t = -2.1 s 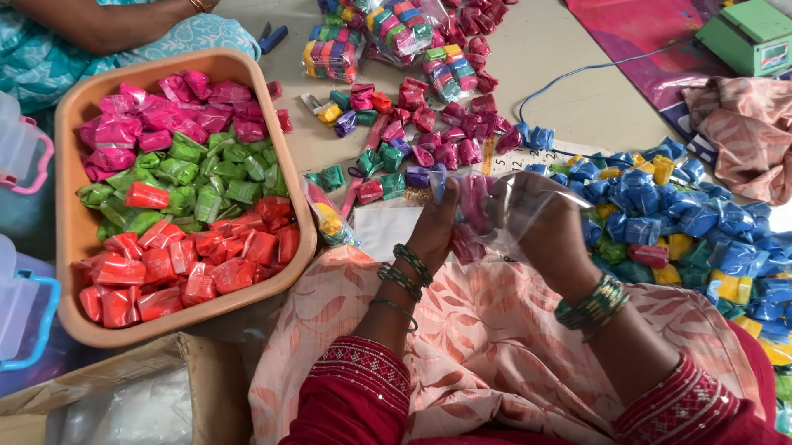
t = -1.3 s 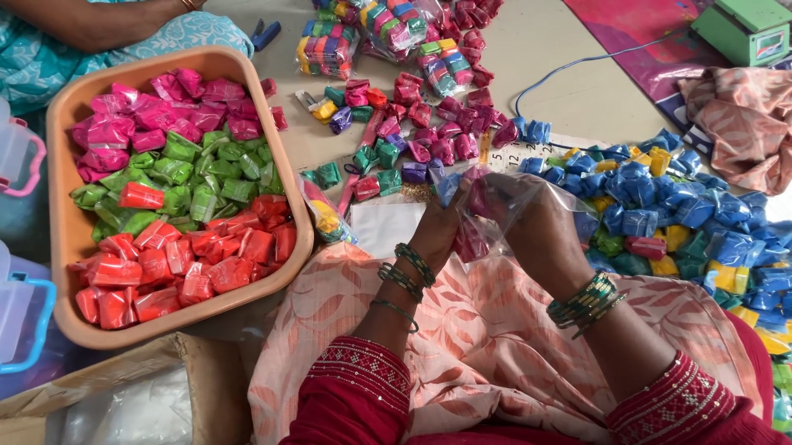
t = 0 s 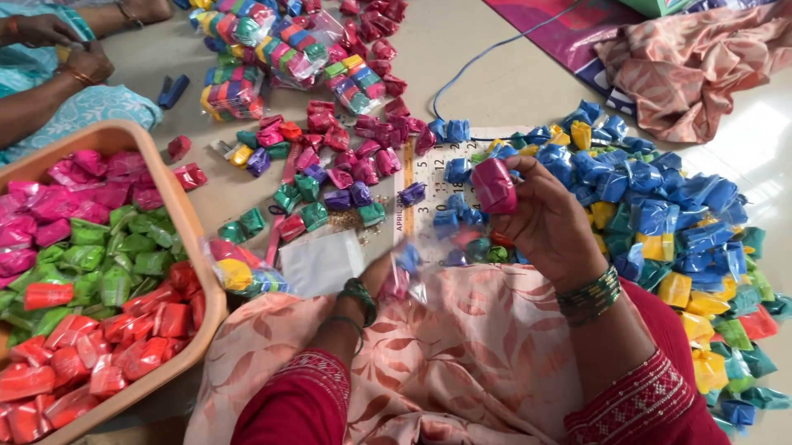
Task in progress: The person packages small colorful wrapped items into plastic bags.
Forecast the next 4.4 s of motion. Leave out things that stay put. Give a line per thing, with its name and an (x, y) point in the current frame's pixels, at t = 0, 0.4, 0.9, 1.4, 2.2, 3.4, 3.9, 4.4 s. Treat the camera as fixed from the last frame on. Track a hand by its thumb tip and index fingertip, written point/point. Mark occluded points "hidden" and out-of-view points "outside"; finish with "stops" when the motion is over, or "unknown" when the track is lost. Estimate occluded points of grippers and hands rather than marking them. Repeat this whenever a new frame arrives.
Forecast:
clear plastic bag: (418, 260) (438, 299) stops
pink wrapped packet: (494, 185) (470, 197) (444, 206) (445, 215) (432, 219) (436, 239) (418, 217) (491, 277)
left hand: (403, 236)/(419, 258) (433, 268)/(402, 275) (422, 201)/(429, 213) (430, 231)/(437, 240) (394, 224)/(392, 248) (403, 243)/(408, 252) (397, 230)/(407, 233) (383, 237)/(385, 246)
right hand: (524, 181)/(508, 163) (497, 188)/(480, 172) (465, 203)/(456, 184) (464, 207)/(456, 196) (444, 257)/(422, 178) (441, 266)/(428, 222) (448, 207)/(433, 207) (508, 263)/(507, 262)

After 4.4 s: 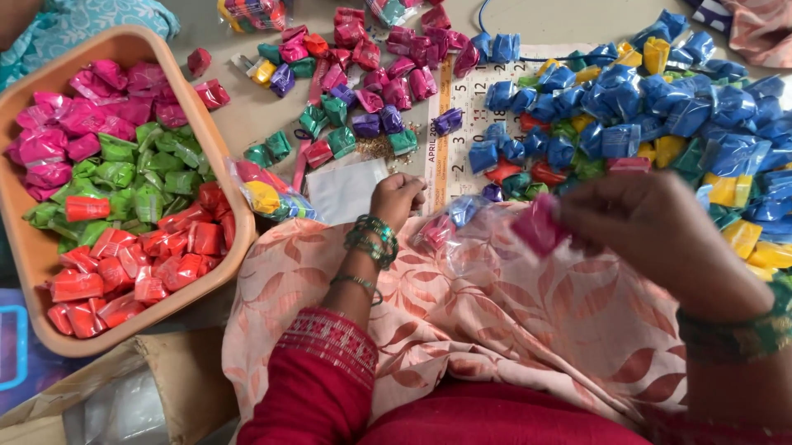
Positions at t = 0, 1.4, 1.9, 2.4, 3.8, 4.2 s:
clear plastic bag: (470, 241) (489, 188) (459, 198) (458, 190) (470, 193) (457, 192)
pink wrapped packet: (541, 225) (471, 184) (416, 186) (407, 177) (426, 178) (414, 176)
left hand: (421, 179)/(423, 189) (386, 148)/(428, 158) (354, 150)/(421, 156) (373, 153)/(423, 153) (405, 159)/(436, 168) (381, 161)/(426, 158)
right hand: (564, 211)/(561, 210) (510, 190)/(496, 182) (422, 198)/(425, 177) (413, 185)/(412, 173) (433, 189)/(437, 167) (444, 207)/(427, 177)

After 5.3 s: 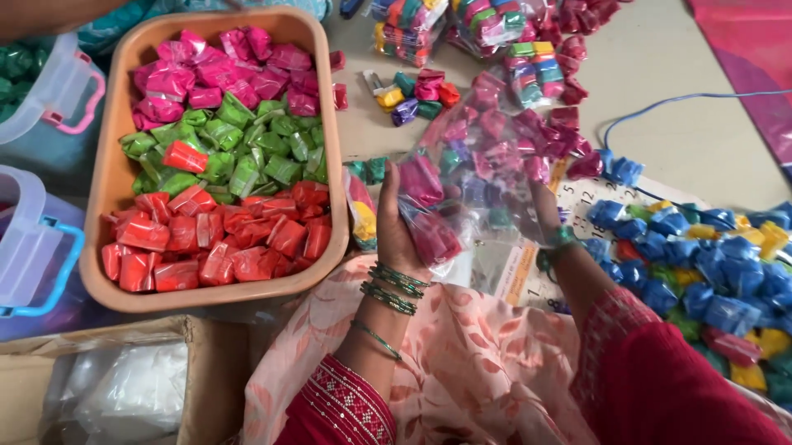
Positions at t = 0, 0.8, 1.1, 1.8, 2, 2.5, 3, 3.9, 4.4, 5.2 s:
clear plastic bag: (460, 179) (482, 188) (488, 184) (502, 196) (513, 204) (557, 261) (570, 297) (584, 302) (586, 283) (579, 282)
pink wrapped packet: (420, 180) (449, 177) (448, 183) (468, 195) (479, 193) (523, 232) (539, 263) (556, 260) (549, 243) (542, 247)
purple wrapped packet: hidden (553, 272) (525, 283) (564, 258) (690, 261) (591, 277) (563, 318) (522, 302) (526, 287) (522, 297)
left hand: (385, 165)/(428, 172) (391, 166)/(438, 157) (394, 169)/(443, 163) (434, 180)/(454, 178) (444, 176)/(480, 179) (493, 199)/(526, 213) (531, 221)/(551, 245) (540, 233)/(560, 259) (526, 215)/(552, 235) (524, 221)/(531, 242)
right hand: (509, 207)/(505, 191) (542, 281)/(538, 256) (539, 301)/(522, 260) (544, 265)/(544, 252) (715, 267)/(678, 219) (587, 305)/(581, 243) (572, 341)/(535, 276) (531, 335)/(524, 284) (559, 314)/(545, 265) (535, 292)/(536, 273)

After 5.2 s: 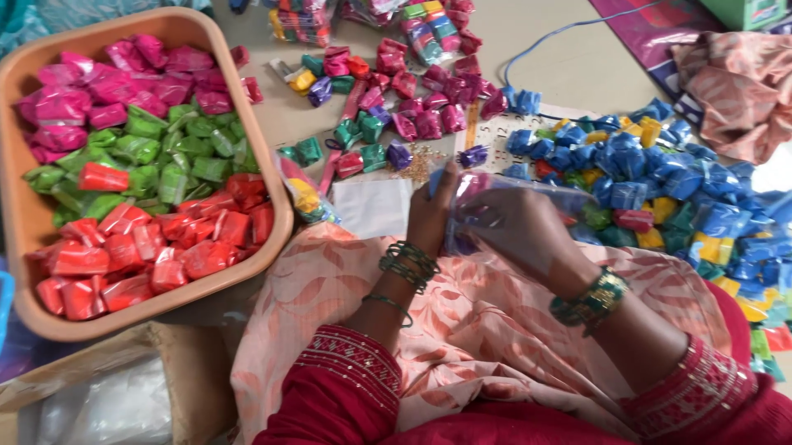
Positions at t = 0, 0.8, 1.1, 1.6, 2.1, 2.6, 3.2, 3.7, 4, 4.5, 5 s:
clear plastic bag: (507, 210) (493, 184) (488, 196) (477, 176) (492, 185) (498, 184) (506, 183) (479, 181) (427, 146) (365, 139) (388, 136)
pink wrapped packet: (471, 189) (451, 181) (444, 179) (432, 165) (442, 171) (457, 172) (465, 177) (444, 168) (396, 151) (332, 151) (359, 152)
purple wrapped packet: (463, 237) (461, 219) (456, 221) (449, 204) (456, 212) (465, 215) (478, 215) (459, 206) (420, 182) (366, 171) (398, 167)
blue wrapped packet: hidden hidden hidden hidden (647, 134) (574, 179) (613, 171) (644, 170) (584, 186) (567, 203) (569, 204)
left hand: (449, 169)/(461, 188) (421, 165)/(459, 169) (424, 168)/(454, 168) (398, 148)/(425, 148) (404, 151)/(452, 157) (403, 149)/(454, 154) (398, 158)/(436, 153) (381, 152)/(420, 151) (339, 155)/(370, 145) (284, 162)/(305, 154) (304, 161)/(327, 141)
right hand: (469, 227)/(468, 211) (533, 145)/(532, 141) (663, 52)/(631, 68) (557, 190)/(582, 184) (662, 132)/(646, 103) (582, 184)/(577, 151) (619, 168)/(606, 145) (676, 153)/(645, 145) (599, 190)/(578, 158) (564, 215)/(548, 184) (565, 210)/(555, 188)

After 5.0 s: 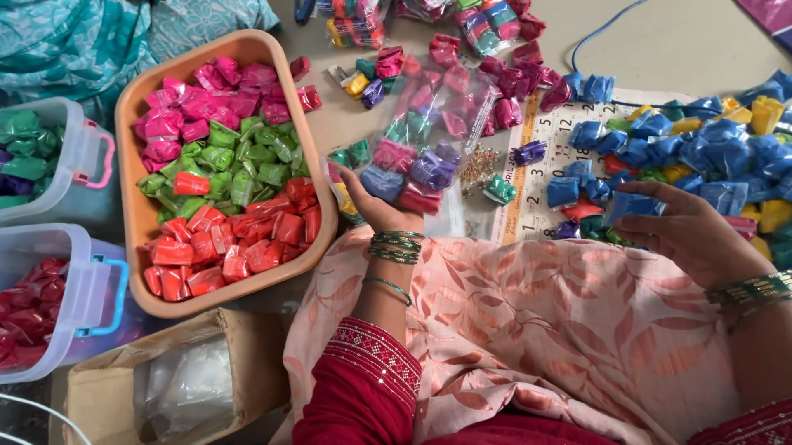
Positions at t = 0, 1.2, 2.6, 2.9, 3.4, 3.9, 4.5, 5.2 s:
clear plastic bag: (423, 138) (551, 201) (551, 216) (548, 208) (549, 215) (554, 207) (548, 202) (537, 205)
pink wrapped packet: (394, 156) (497, 181) (512, 190) (512, 188) (514, 193) (515, 191) (506, 186) (489, 197)
purple wrapped packet: (433, 169) (505, 227) (508, 238) (517, 235) (514, 239) (526, 237) stops
blue wrapped packet: (634, 210) (647, 194) (542, 230) (555, 215) (550, 237) (555, 191) (536, 181) (508, 185)
left hand: (337, 167)/(366, 145) (466, 164)/(486, 161) (486, 165)/(500, 168) (482, 163)/(499, 167) (482, 163)/(496, 167) (490, 165)/(514, 166) (486, 166)/(509, 165) (477, 167)/(508, 161)
right hand: (627, 218)/(619, 190) (649, 197)/(627, 182) (575, 224)/(553, 189) (590, 201)/(578, 165) (572, 243)/(564, 214) (578, 185)/(591, 166) (558, 179)/(563, 162) (526, 199)/(521, 178)

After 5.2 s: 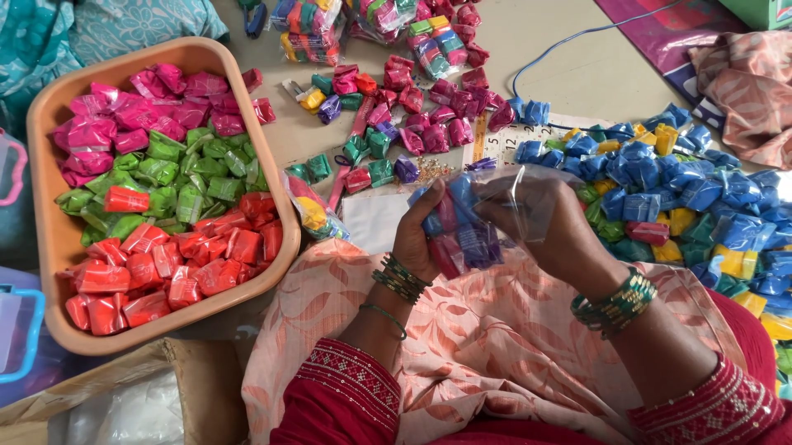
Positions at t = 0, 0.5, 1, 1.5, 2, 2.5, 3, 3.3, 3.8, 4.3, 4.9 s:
clear plastic bag: (493, 216) (473, 216) (481, 216) (487, 199) (356, 127) (388, 126) (470, 175) (483, 200) (478, 201) (367, 136) (355, 129)
pink wrapped packet: (447, 210) (444, 219) (444, 209) (440, 187) (296, 157) (328, 155) (404, 175) (429, 189) (424, 190) (321, 162) (311, 165)
purple wrapped packet: (478, 245) (470, 240) (473, 237) (469, 226) (351, 177) (376, 175) (440, 215) (454, 237) (451, 237) (366, 179) (356, 175)
blue wrapped packet: (465, 198) (459, 203) (464, 194) (463, 179) (313, 138) (346, 132) (429, 164) (456, 184) (450, 185) (335, 142) (321, 143)
purple wrapped packet: (406, 169) (406, 169) (406, 169) (406, 169) (443, 167) (503, 164) (616, 158) (576, 206) (579, 183) (505, 203) (408, 212)
left hand: (436, 182)/(463, 177) (436, 190)/(451, 185) (443, 186)/(460, 187) (436, 197)/(473, 179) (306, 164)/(328, 141) (311, 158)/(352, 139) (379, 161)/(430, 150) (411, 174)/(457, 171) (414, 178)/(451, 173) (300, 157)/(337, 138) (286, 162)/(316, 142)
right hand: (484, 210)/(478, 191) (482, 206)/(462, 186) (552, 190)/(513, 187) (551, 144)/(544, 140) (437, 183)/(431, 170) (432, 194)/(427, 185) (620, 126)/(583, 129) (565, 188)/(541, 184) (584, 169)/(560, 151) (523, 182)/(498, 184) (482, 214)/(475, 211)

